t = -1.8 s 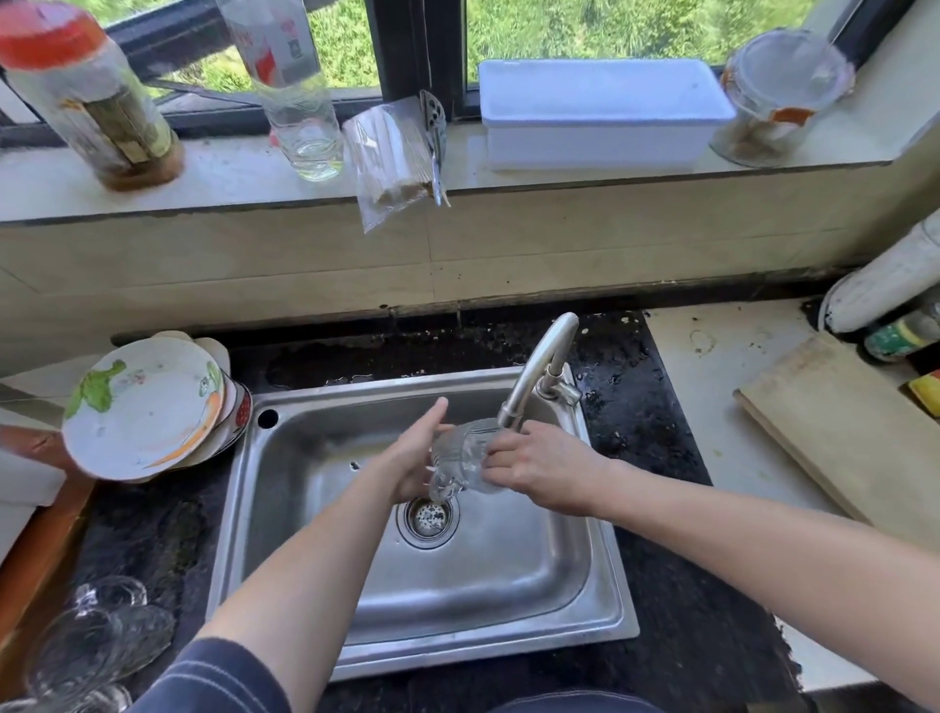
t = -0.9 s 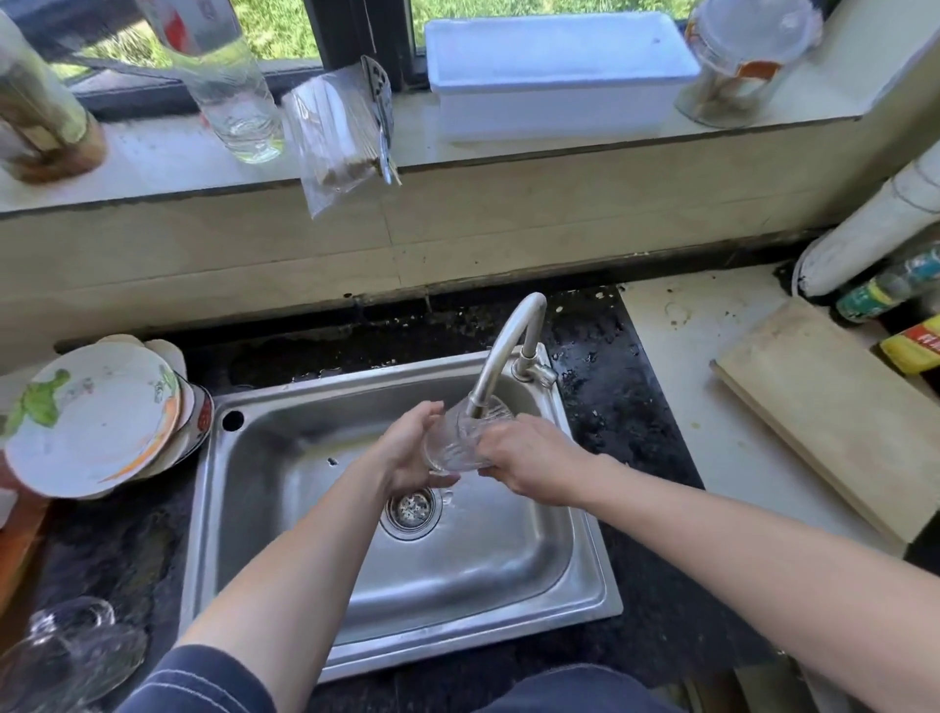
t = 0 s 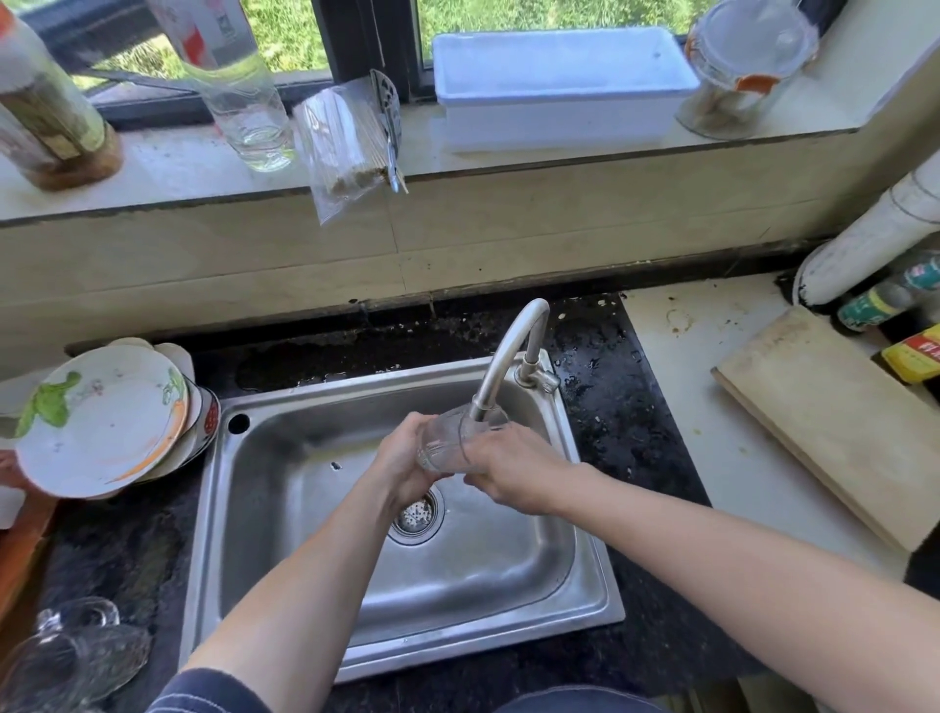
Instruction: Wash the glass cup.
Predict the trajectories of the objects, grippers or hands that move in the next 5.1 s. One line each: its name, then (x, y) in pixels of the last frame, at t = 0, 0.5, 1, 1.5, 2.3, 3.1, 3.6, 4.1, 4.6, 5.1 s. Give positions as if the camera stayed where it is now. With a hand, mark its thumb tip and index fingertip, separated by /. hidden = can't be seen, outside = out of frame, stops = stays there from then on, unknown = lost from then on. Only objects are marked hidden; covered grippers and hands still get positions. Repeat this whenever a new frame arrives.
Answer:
ribbed clear glass mug: (457, 440) (467, 449) (469, 460) (477, 459) (471, 455) (472, 457) (488, 447) (485, 450) (480, 440) (476, 419)
left hand: (444, 424)/(455, 424) (450, 419)/(461, 430) (459, 439)/(473, 436) (453, 428)/(464, 440) (436, 445)/(437, 459) (447, 435)/(449, 450) (448, 411)/(465, 444) (472, 422)/(474, 451) (446, 411)/(463, 437) (451, 429)/(463, 430)
right hand: (472, 472)/(466, 458) (492, 476)/(469, 454) (520, 487)/(506, 498) (498, 481)/(497, 479) (463, 419)/(452, 449) (457, 470)/(458, 456) (469, 461)/(486, 421) (496, 404)/(507, 421) (483, 416)/(497, 414) (478, 413)/(499, 392)

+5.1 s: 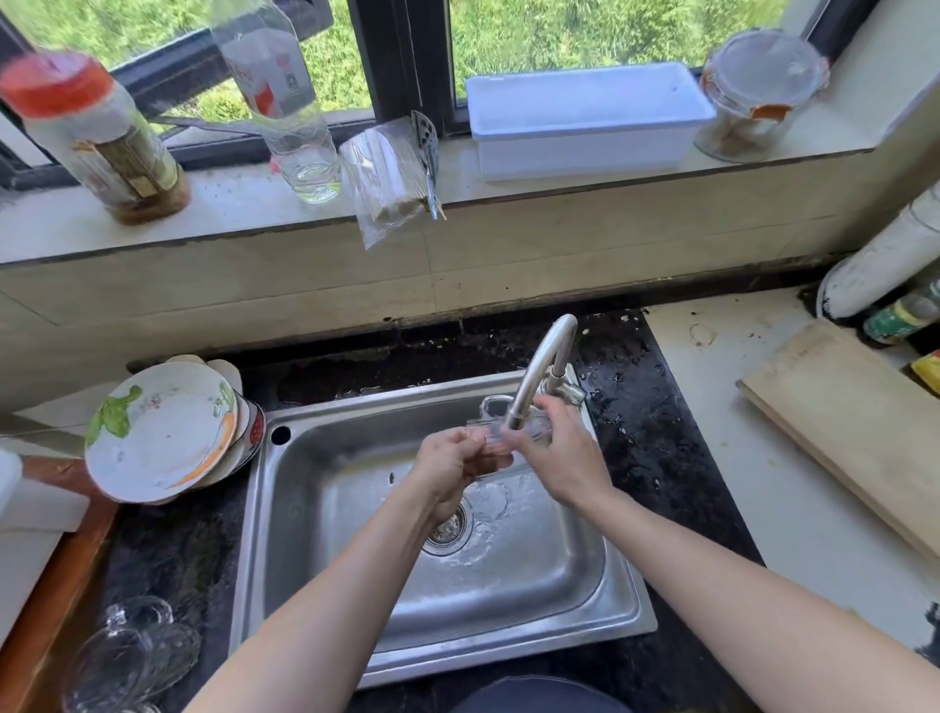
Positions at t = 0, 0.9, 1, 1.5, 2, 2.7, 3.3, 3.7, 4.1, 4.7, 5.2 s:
ribbed clear glass mug: (508, 429) (498, 457) (488, 455) (507, 455) (545, 458) (533, 458) (548, 462) (542, 475) (546, 479) (516, 456) (521, 478)
left hand: (485, 439)/(496, 440) (468, 425)/(474, 447) (459, 429)/(467, 450) (479, 437)/(475, 450) (508, 447)/(508, 445) (503, 421)/(502, 433) (507, 446)/(516, 426) (502, 423)/(510, 453) (506, 460)/(531, 446) (482, 451)/(473, 465) (437, 482)/(436, 459)
right hand: (510, 423)/(528, 404) (499, 435)/(485, 429) (493, 473)/(474, 444) (505, 420)/(499, 413) (526, 409)/(526, 412) (517, 480)/(522, 415) (540, 445)/(522, 462) (540, 452)/(526, 489) (532, 449)/(516, 500) (525, 474)/(517, 425) (497, 488)/(516, 451)

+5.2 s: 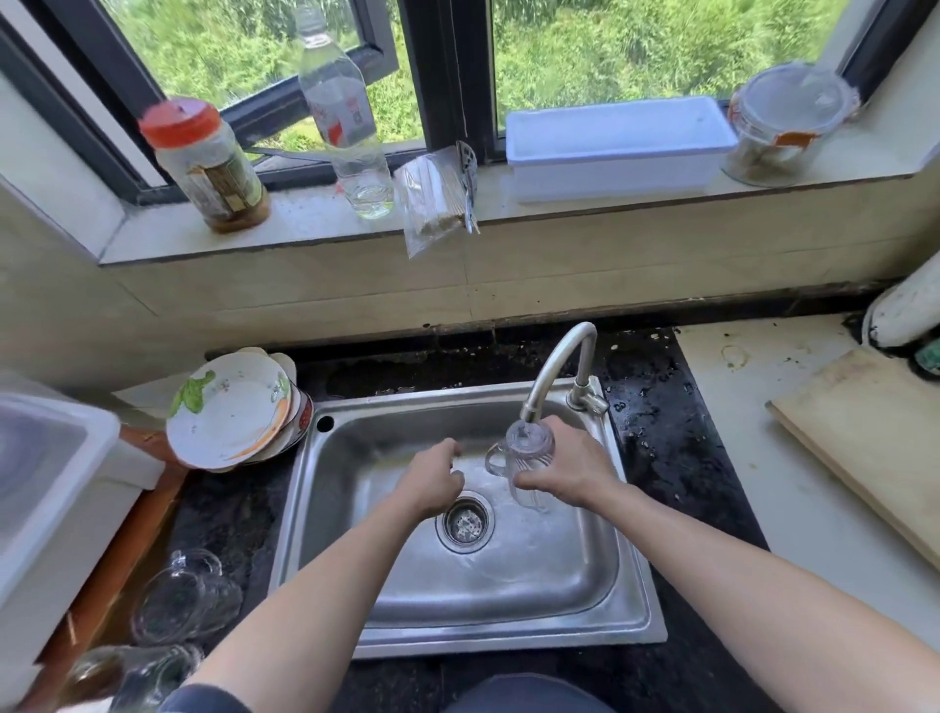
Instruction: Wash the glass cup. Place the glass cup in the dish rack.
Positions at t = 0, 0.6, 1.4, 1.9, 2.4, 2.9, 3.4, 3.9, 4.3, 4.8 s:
ribbed clear glass mug: (529, 462) (579, 632) hidden hidden hidden hidden hidden hidden hidden hidden
left hand: (457, 471)/(459, 451) (482, 521)/(496, 510) unknown
right hand: (512, 478)/(533, 447) (568, 619)/(609, 582) unknown

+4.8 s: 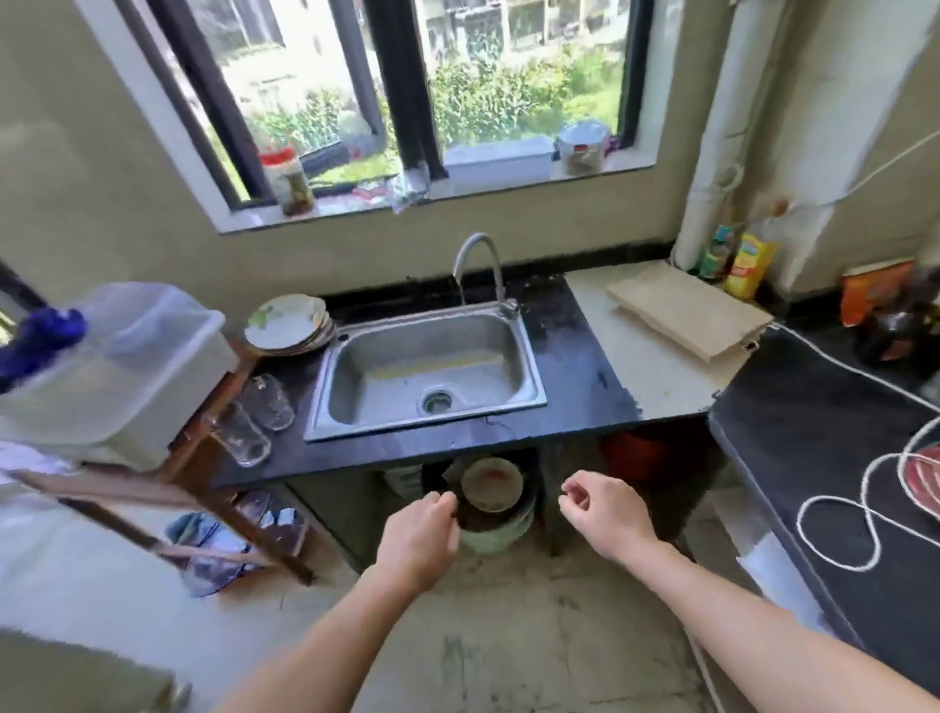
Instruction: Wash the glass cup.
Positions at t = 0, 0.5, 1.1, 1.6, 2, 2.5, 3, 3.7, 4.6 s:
square-patterned clear glass mug: (267, 403) (267, 403) (266, 396) (366, 351) (447, 332) (473, 322) (454, 316) stops
left hand: (456, 514)/(452, 512) (302, 457)/(304, 460) (259, 439)/(263, 445) (334, 374)/(340, 378) (429, 325)/(431, 329) (452, 323)/(452, 325) (441, 323)/(438, 323) (440, 317)/(451, 319) (442, 320)/(457, 328)
right hand: (558, 498)/(561, 496) (355, 418)/(358, 412) (280, 391)/(285, 398) (387, 341)/(380, 347) (466, 325)/(462, 329) (478, 292)/(474, 308) (455, 315)/(458, 295) (444, 299)/(454, 294) (470, 298)/(465, 305)

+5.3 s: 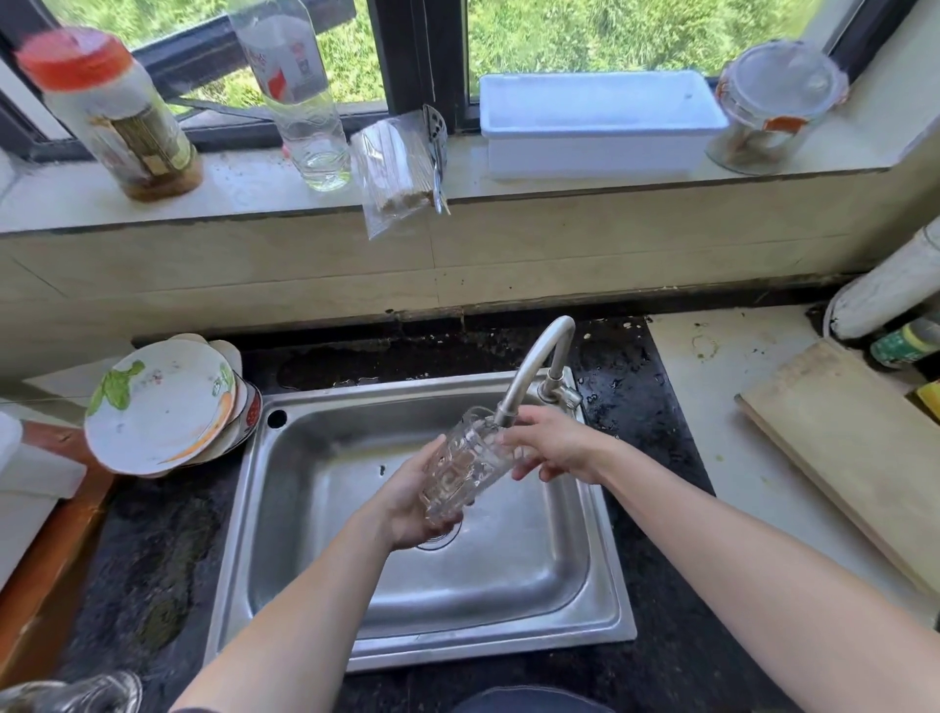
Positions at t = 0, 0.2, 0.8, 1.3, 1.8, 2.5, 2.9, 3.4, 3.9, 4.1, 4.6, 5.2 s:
square-patterned clear glass mug: (468, 466) (470, 468) (481, 469) (475, 448) (489, 443) (485, 437) (490, 438) (474, 463) (483, 444) (480, 452) stops
left hand: (453, 437)/(478, 465) (455, 451)/(477, 470) (451, 456)/(456, 469) (439, 457)/(440, 456) (464, 435)/(460, 455) (461, 426)/(452, 448) (471, 435)/(467, 456) (463, 424)/(481, 445) (461, 424)/(467, 422) (461, 419)/(484, 443) (470, 431)/(473, 431) (479, 437)/(484, 443)
right hand: (499, 438)/(494, 437) (504, 448)/(500, 455) (516, 450)/(509, 468) (503, 451)/(506, 453) (505, 467)/(491, 448) (505, 468)/(477, 452) (507, 465)/(489, 447) (514, 483)/(493, 492) (478, 480)/(461, 457) (505, 478)/(497, 480) (510, 477)/(477, 463) (523, 490)/(502, 486)

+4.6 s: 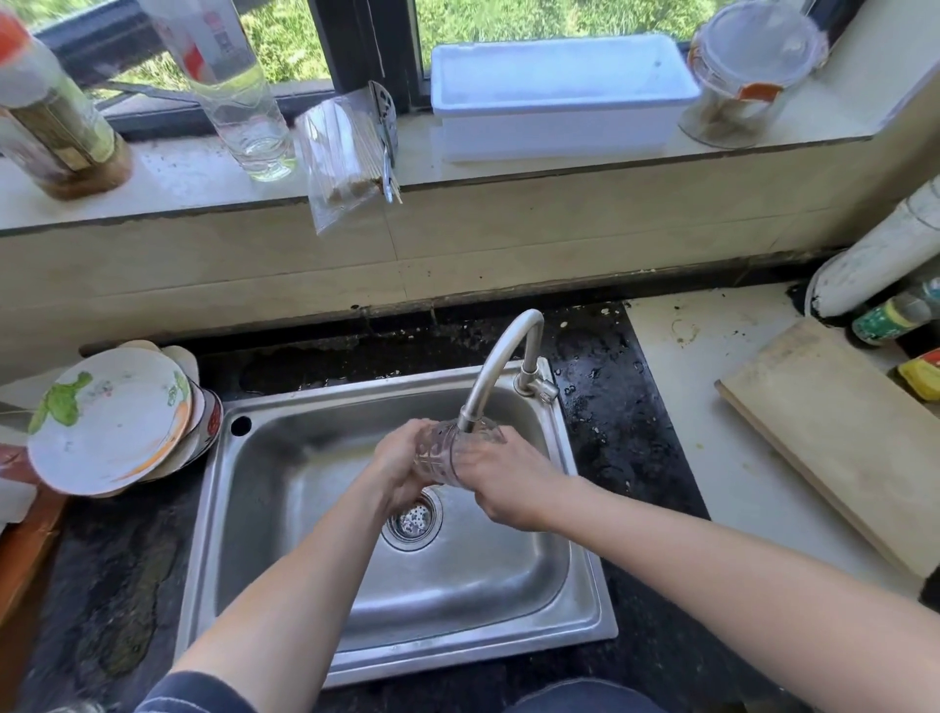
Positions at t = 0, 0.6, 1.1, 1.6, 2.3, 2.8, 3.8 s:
square-patterned clear glass mug: (454, 451) (452, 457) (462, 467) (488, 459) (464, 458) (467, 473) (452, 443)
left hand: (441, 433)/(444, 433) (449, 439)/(457, 443) (438, 454)/(446, 446) (469, 459)/(463, 470) (435, 454)/(449, 467) (449, 474)/(445, 485) (414, 442)/(429, 458)
right hand: (482, 480)/(448, 466) (495, 493)/(474, 491) (521, 482)/(487, 492) (515, 482)/(505, 477) (476, 468)/(476, 436) (478, 428)/(494, 448) (435, 440)/(455, 407)

